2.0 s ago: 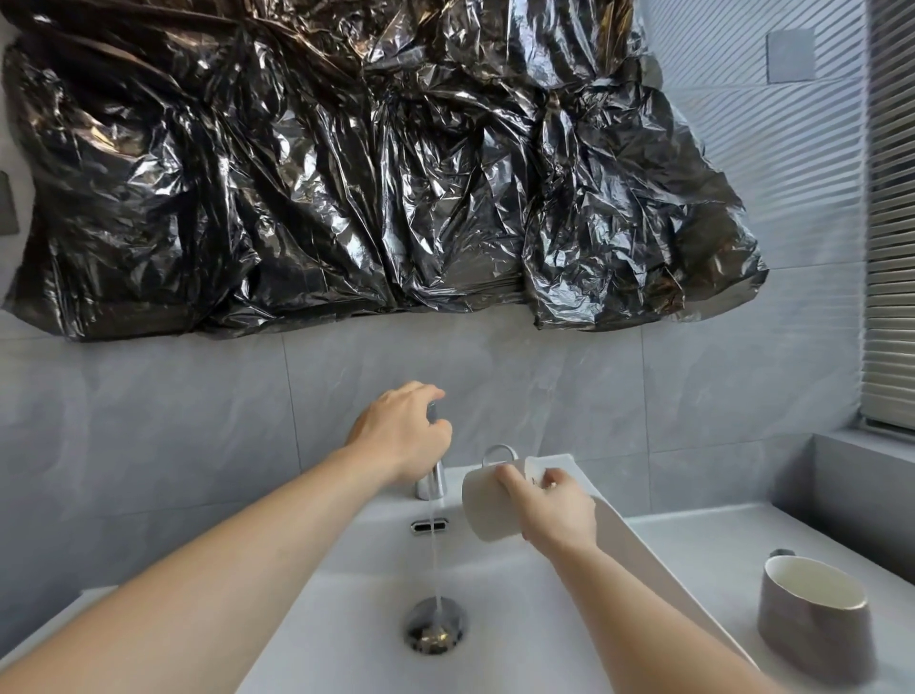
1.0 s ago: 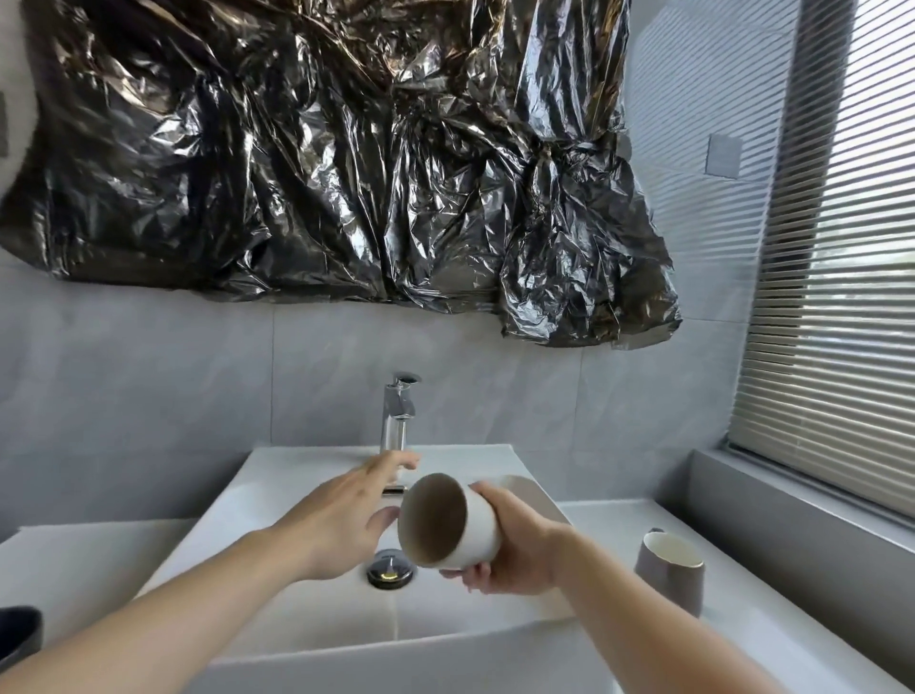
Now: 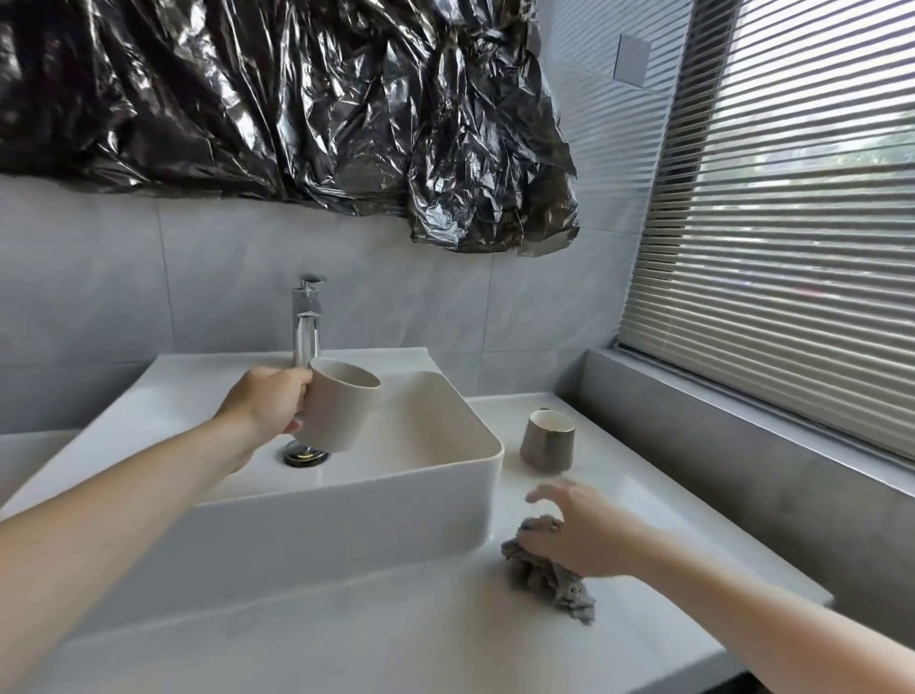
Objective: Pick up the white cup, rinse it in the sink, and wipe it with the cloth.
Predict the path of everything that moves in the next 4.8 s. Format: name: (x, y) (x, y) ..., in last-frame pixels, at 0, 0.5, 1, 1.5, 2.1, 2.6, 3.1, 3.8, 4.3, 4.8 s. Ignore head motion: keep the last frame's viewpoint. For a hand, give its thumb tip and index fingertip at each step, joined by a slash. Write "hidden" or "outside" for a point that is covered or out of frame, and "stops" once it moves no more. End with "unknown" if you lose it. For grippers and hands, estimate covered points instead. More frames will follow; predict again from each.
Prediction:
white cup: (337, 405) (313, 415) (280, 388) (274, 393) (266, 366) (271, 364) (263, 362) (263, 372) (261, 370) (234, 349)
gray cloth: (548, 569) (481, 493) (316, 415) (288, 370) (292, 371) (305, 369) (285, 405) (287, 398) (283, 412) (273, 357)
left hand: (308, 376)/(303, 391) (284, 384)/(273, 411) (250, 349)/(250, 382) (247, 360)/(269, 384) (244, 351)/(270, 370) (251, 328)/(275, 358) (238, 316)/(263, 358) (254, 327)/(274, 345) (247, 324)/(274, 345) (250, 323)/(262, 333)
right hand: (521, 535)/(527, 512) (489, 473)/(487, 473) (326, 383)/(333, 368) (277, 376)/(272, 355) (284, 374)/(271, 342) (294, 359)/(289, 325) (301, 355)/(288, 324) (299, 359)/(280, 323) (296, 357)/(286, 331) (281, 368)/(266, 317)

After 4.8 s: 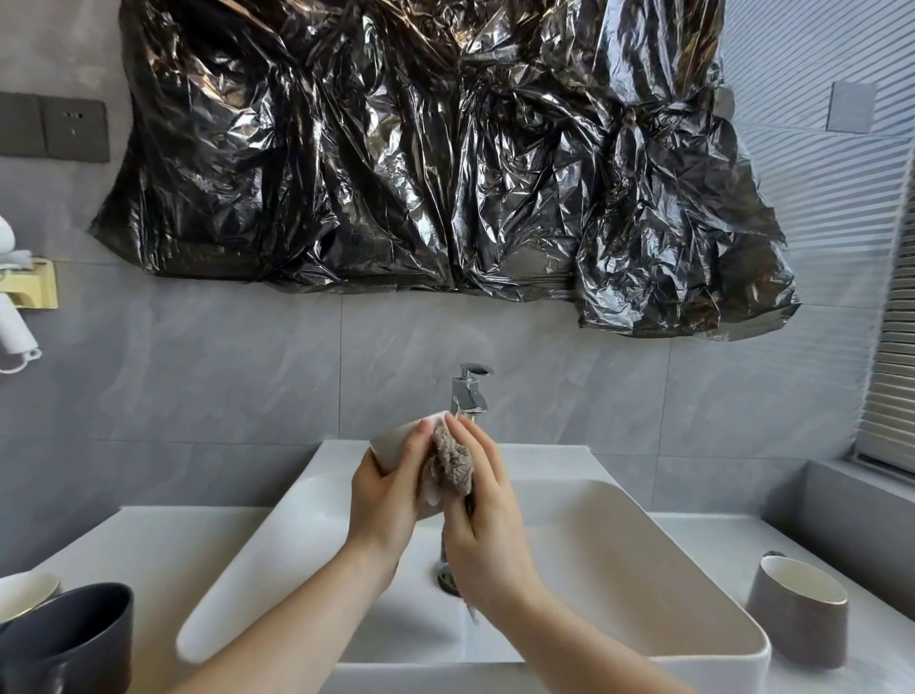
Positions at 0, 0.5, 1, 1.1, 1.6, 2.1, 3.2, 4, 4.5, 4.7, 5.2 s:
white cup: (407, 454) (414, 456) (433, 461) (417, 456) (439, 464) (436, 467) (446, 484) (443, 504) (445, 494) (453, 496) (430, 479)
gray cloth: (449, 467) (445, 470) (472, 483) (468, 483) (493, 497) (497, 508) (497, 505) (491, 603) (516, 613) (526, 618) (444, 553)
left hand: (429, 427)/(432, 434) (424, 425)/(437, 432) (422, 426)/(438, 433) (437, 426)/(432, 436) (456, 446)/(436, 431) (467, 472)/(426, 430) (447, 530)/(445, 441) (437, 538)/(461, 461) (436, 538)/(447, 452) (443, 541)/(454, 454) (440, 500)/(440, 444)
right hand: (455, 481)/(445, 419) (461, 487)/(440, 418) (476, 469)/(480, 416) (464, 476)/(467, 421) (496, 466)/(492, 443) (515, 471)/(512, 446) (497, 472)/(488, 478) (453, 492)/(463, 514) (469, 519)/(473, 538) (483, 511)/(485, 526) (441, 458)/(421, 473)

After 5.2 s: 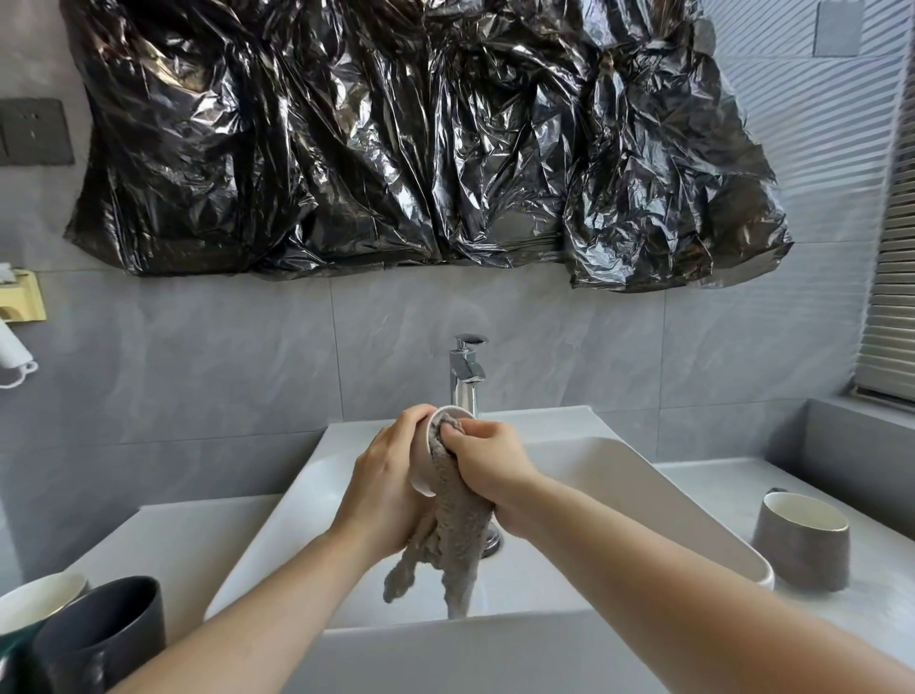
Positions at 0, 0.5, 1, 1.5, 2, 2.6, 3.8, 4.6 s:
white cup: (433, 449) (455, 462) (457, 478) (447, 463) (435, 458) (431, 442) (408, 426) outside
gray cloth: (453, 518) (571, 569) (497, 560) (542, 564) (469, 546) (487, 497) (478, 491) outside
left hand: (445, 469)/(440, 414) (452, 509)/(455, 426) (454, 525)/(470, 439) (443, 514)/(450, 424) (436, 508)/(447, 428) (457, 454)/(434, 433) (418, 422)/(428, 435) outside/(579, 679)
right hand: (442, 428)/(424, 445) (489, 474)/(472, 484) (480, 466)/(490, 489) (470, 476)/(502, 490) (441, 455)/(443, 473) (493, 450)/(476, 428) (494, 453)/(490, 441) outside

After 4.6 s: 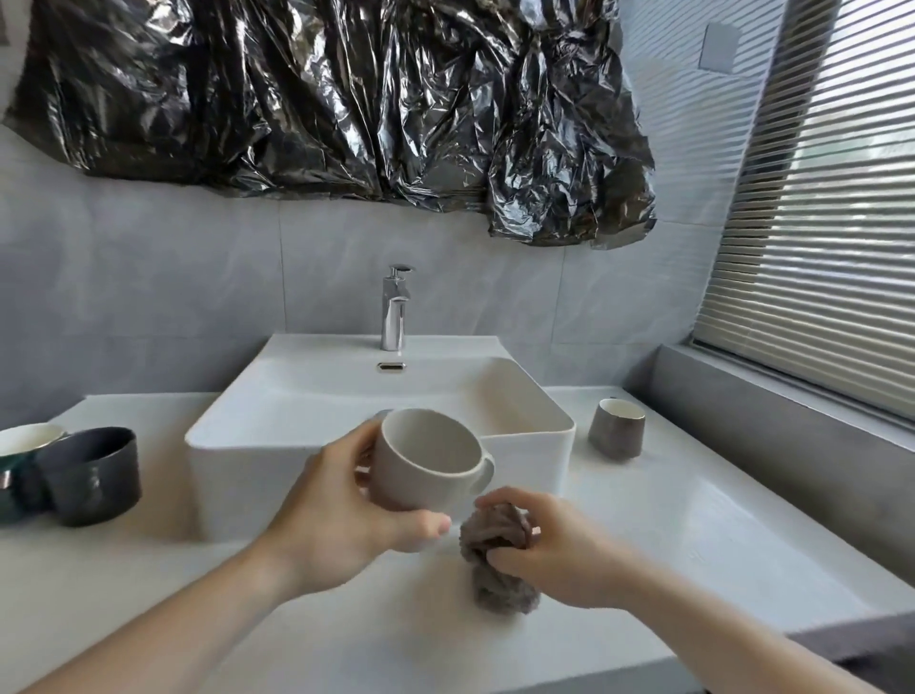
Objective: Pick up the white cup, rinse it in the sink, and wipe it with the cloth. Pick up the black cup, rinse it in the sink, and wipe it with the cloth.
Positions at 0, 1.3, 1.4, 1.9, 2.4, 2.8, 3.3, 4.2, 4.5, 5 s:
white cup: (427, 465) (670, 482) (670, 483) (683, 473) stops
black cup: (89, 475) (89, 475) (89, 475) (89, 475) (89, 475) (101, 463) (134, 473) (301, 342) (356, 358) (385, 374)
gray cloth: (497, 555) (546, 540) stops
left hand: (447, 529)/(430, 435) (558, 513)/(541, 483) (546, 518)/(528, 490) (364, 543)/(354, 507) (117, 501)/(71, 483) (119, 470)/(88, 488) (120, 468)/(132, 493) (265, 327)/(272, 331) (325, 326)/(336, 334) (359, 349)/(360, 360)
right hand: (500, 554)/(476, 506) (723, 470)/(717, 495) (724, 474)/(713, 497) (610, 466)/(614, 440) (306, 462)/(319, 449) (302, 482)/(322, 453) (303, 483)/(323, 451) (413, 378)/(410, 373) (443, 327)/(444, 317) (414, 274)/(410, 283)

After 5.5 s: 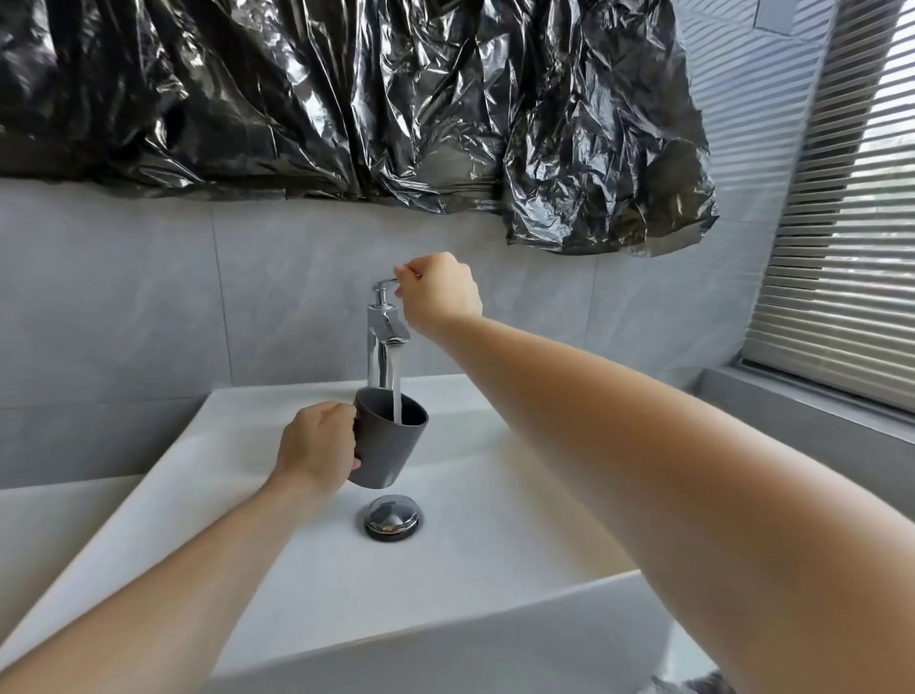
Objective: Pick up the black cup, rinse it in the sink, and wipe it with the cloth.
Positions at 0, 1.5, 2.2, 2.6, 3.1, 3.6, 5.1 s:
black cup: (386, 436) (380, 443) (391, 433) (395, 428) (408, 421) (416, 433) (375, 436)
gray cloth: (693, 685) (473, 415) (443, 443) (444, 446) (460, 442) (472, 447) (482, 514)
left hand: (349, 414)/(351, 435) (349, 409)/(348, 440) (349, 408)/(356, 438) (358, 404)/(360, 437) (379, 410)/(379, 440) (380, 429)/(381, 454) (324, 425)/(325, 440)
right hand: (404, 270)/(402, 293) (483, 401)/(480, 401) (424, 410)/(437, 420) (417, 416)/(440, 417) (444, 412)/(453, 411) (465, 413)/(463, 414) (397, 465)/(393, 409)

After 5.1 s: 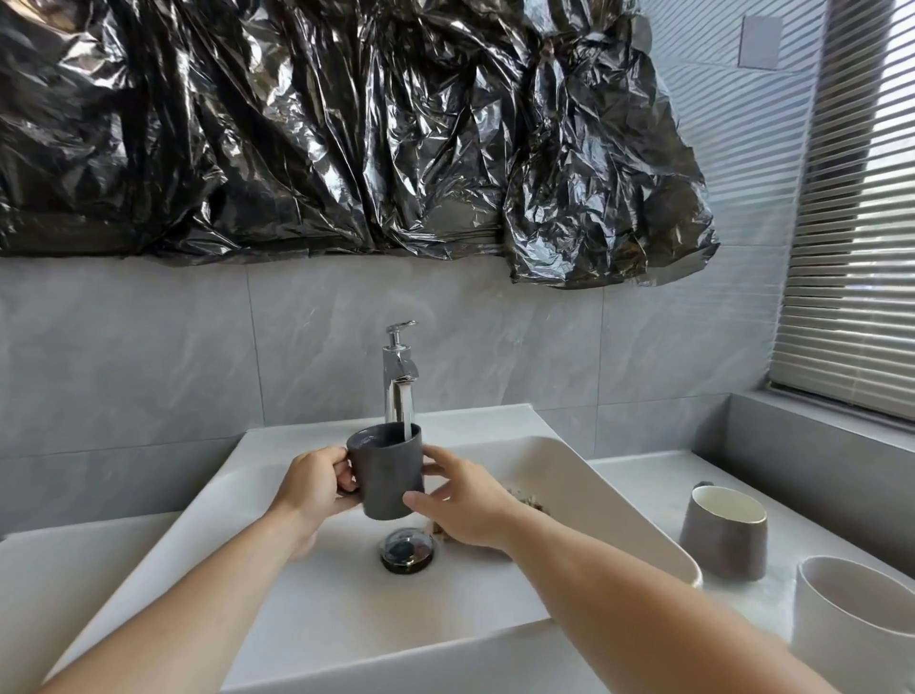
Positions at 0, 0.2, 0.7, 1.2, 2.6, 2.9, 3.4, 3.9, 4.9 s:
black cup: (387, 469) (385, 469) (402, 461) (407, 465) (406, 461) (404, 460) (404, 454) (397, 451) (403, 467)
left hand: (342, 460)/(341, 474) (340, 462)/(339, 473) (361, 455)/(364, 476) (392, 452)/(382, 468) (387, 453)/(401, 458) (383, 455)/(394, 450) (386, 446)/(391, 458) (381, 445)/(387, 442) (376, 450)/(376, 470)
right hand: (409, 497)/(406, 444) (406, 490)/(403, 435) (403, 466)/(415, 471) (421, 445)/(428, 463) (429, 444)/(433, 409) (417, 445)/(425, 436) (415, 466)/(432, 433) (412, 454)/(432, 427) (405, 463)/(416, 454)

